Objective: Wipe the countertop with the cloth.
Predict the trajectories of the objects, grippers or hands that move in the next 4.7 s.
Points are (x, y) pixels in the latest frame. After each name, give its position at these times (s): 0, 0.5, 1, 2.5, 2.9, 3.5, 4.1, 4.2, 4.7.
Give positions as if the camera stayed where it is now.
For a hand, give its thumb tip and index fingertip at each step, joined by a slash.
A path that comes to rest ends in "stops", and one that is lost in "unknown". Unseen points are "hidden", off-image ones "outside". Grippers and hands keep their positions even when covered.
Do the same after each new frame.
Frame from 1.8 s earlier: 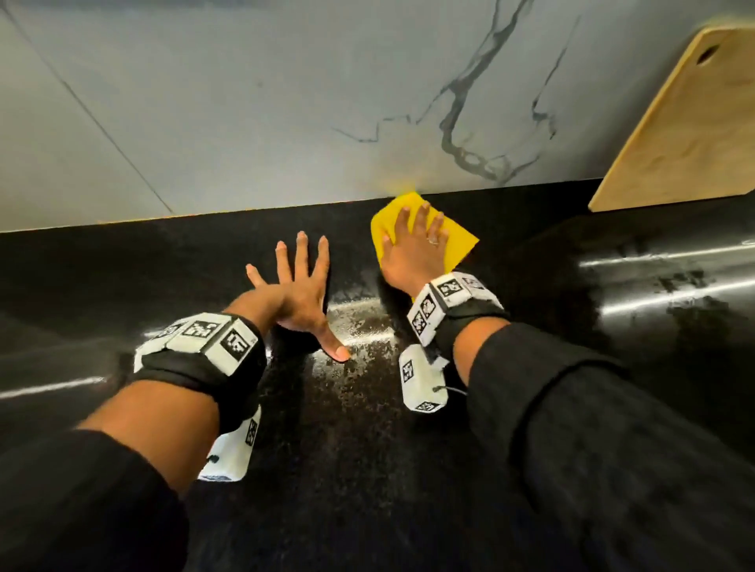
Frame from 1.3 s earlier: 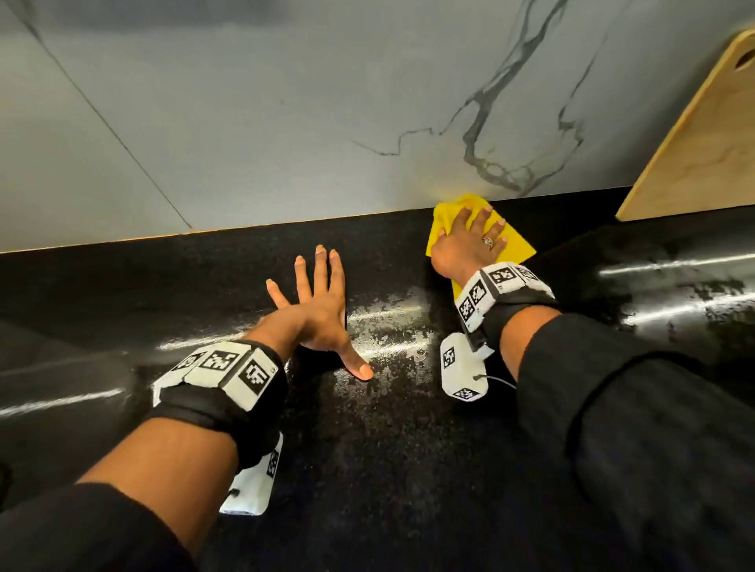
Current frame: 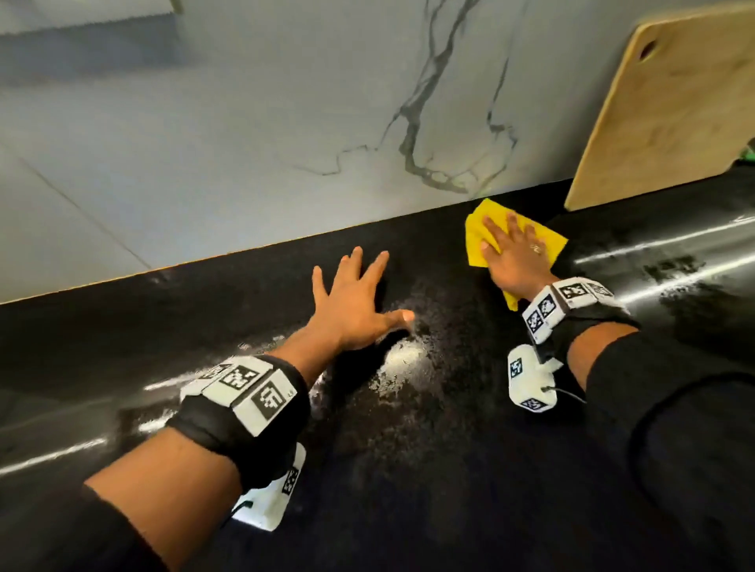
yellow cleaning cloth: (512, 244) (418, 265) (506, 307) outside outside outside outside outside outside
left hand: (415, 312)/(386, 248) (422, 339)/(378, 259) (446, 404)/(422, 293) outside/(467, 429) outside/(473, 470) outside outside outside outside
right hand: (479, 245)/(483, 218) (389, 287)/(380, 252) (467, 328)/(466, 287) (693, 564)/(699, 498) outside outside outside outside outside

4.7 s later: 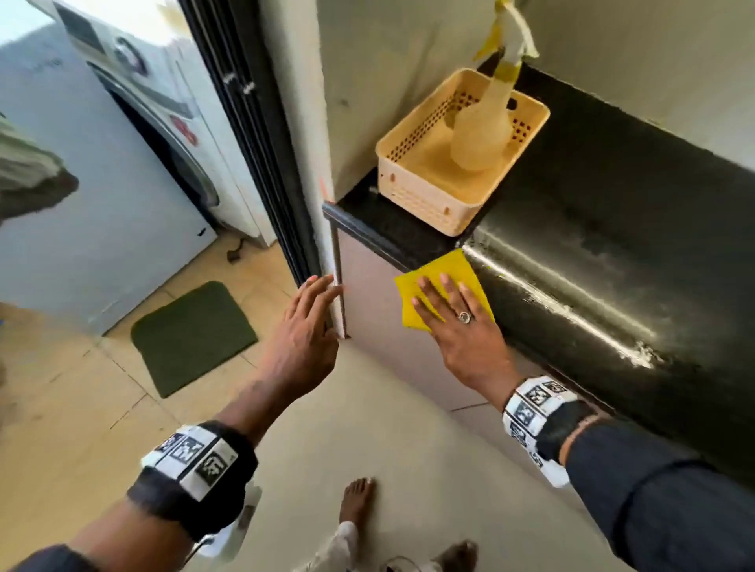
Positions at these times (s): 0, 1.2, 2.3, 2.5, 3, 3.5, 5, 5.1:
yellow cleaning cloth: (441, 291) outside outside outside outside outside outside outside
left hand: (330, 333)/(343, 291) outside outside outside outside outside outside outside
right hand: (450, 328)/(427, 295) outside outside outside outside outside outside outside

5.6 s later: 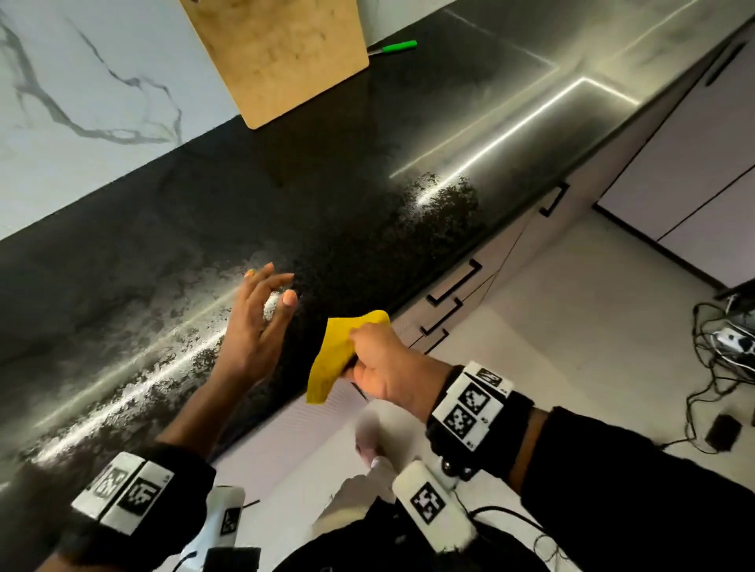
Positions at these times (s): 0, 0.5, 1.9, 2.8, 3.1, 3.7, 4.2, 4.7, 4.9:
yellow cleaning cloth: (340, 347) (361, 150) (413, 71) (362, 73) (282, 171) (52, 383) (30, 407) (17, 417) (51, 352)
wooden cutting board: (281, 47) (281, 47) (268, 42) (264, 85) (179, 213) outside outside outside outside
green-handled knife: (388, 48) (388, 48) (383, 39) (330, 11) (220, 118) outside outside outside outside
left hand: (290, 297)/(294, 280) (267, 137)/(289, 152) (278, 76)/(261, 86) (195, 97)/(200, 120) (85, 262)/(70, 286) outside outside outside outside
right hand: (344, 343)/(322, 346) (373, 145)/(364, 139) (393, 46)/(399, 41) (329, 26)/(328, 32) (221, 139)/(224, 147) outside/(0, 371) outside outside outside/(20, 346)

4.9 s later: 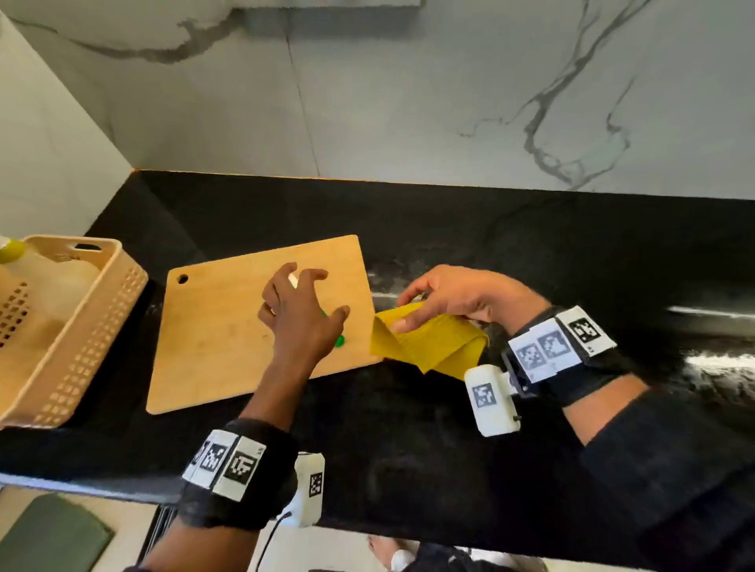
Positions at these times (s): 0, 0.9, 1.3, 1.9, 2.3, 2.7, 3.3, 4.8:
yellow cleaning cloth: (429, 341) (616, 212) (571, 253) (645, 272) (654, 324) (695, 221) (665, 247) (670, 544)
left hand: (349, 306)/(328, 273) (545, 286)/(502, 233) (492, 208)/(484, 216) (555, 239)/(540, 239) (611, 260)/(590, 239) (619, 237)/(586, 225) (589, 272)/(555, 249) (632, 449)/(651, 405)
right hand: (401, 327)/(402, 310) (572, 219)/(599, 195) (564, 286)/(538, 266) (614, 307)/(595, 274) (651, 364)/(620, 327) (663, 215)/(670, 207) (631, 261)/(635, 235) outside/(644, 528)

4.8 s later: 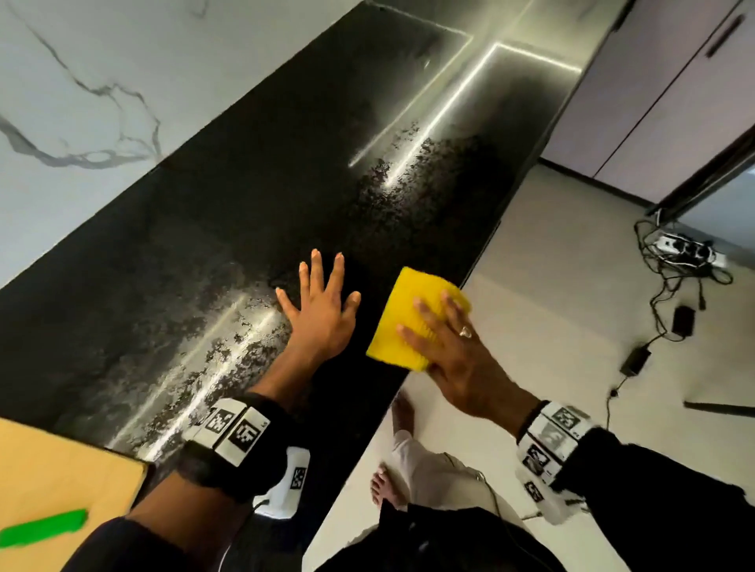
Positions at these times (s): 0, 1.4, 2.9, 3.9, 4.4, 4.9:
yellow cleaning cloth: (416, 317) (358, 105) (354, 47) (350, 140) (360, 114) (406, 104)
left hand: (358, 292)/(341, 255) (313, 128)/(262, 115) (319, 152)/(254, 143) (315, 160)/(273, 136) (339, 126)/(291, 121) (373, 139)/(321, 128)
right hand: (421, 362)/(401, 326) (350, 123)/(333, 112) (331, 70)/(324, 56) (356, 164)/(333, 161) (352, 144)/(334, 136) (391, 125)/(378, 114)

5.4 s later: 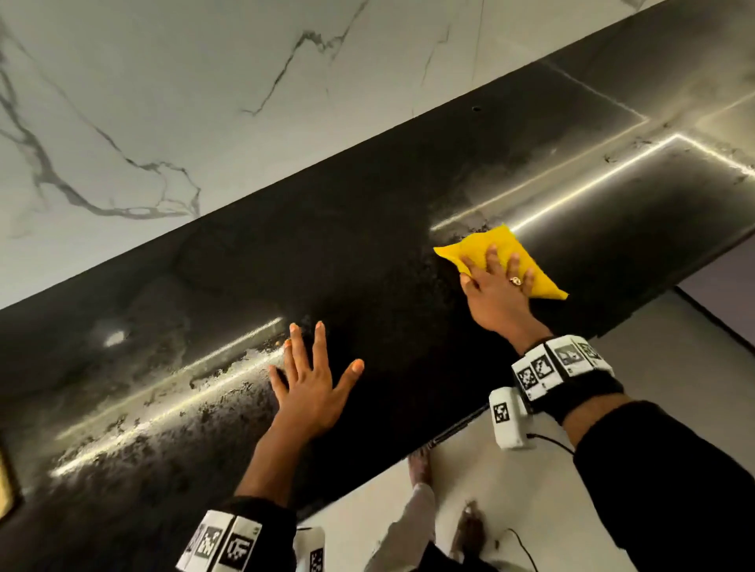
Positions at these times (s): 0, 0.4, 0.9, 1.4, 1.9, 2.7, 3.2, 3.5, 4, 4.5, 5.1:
yellow cleaning cloth: (500, 263) (459, 353) (464, 425) (592, 299) (504, 221) (451, 116) (452, 132) (501, 122) (488, 117) (492, 96) (562, 158)
left hand: (359, 362)/(322, 324) (370, 404)/(328, 369) (420, 398)/(381, 357) (475, 315)/(440, 277) (446, 222)/(418, 182) (471, 201)/(411, 159) (471, 200)/(422, 157) (472, 199)/(423, 154) (472, 198)/(420, 155) (472, 198)/(406, 158) (469, 200)/(426, 162)
right hand: (458, 280)/(456, 256) (454, 391)/(435, 359) (464, 477)/(439, 446) (569, 316)/(554, 295) (490, 249)/(473, 227) (440, 128)/(427, 117) (453, 148)/(437, 138) (486, 139)/(474, 130) (465, 132)/(458, 121) (476, 108)/(468, 100) (534, 171)/(527, 154)

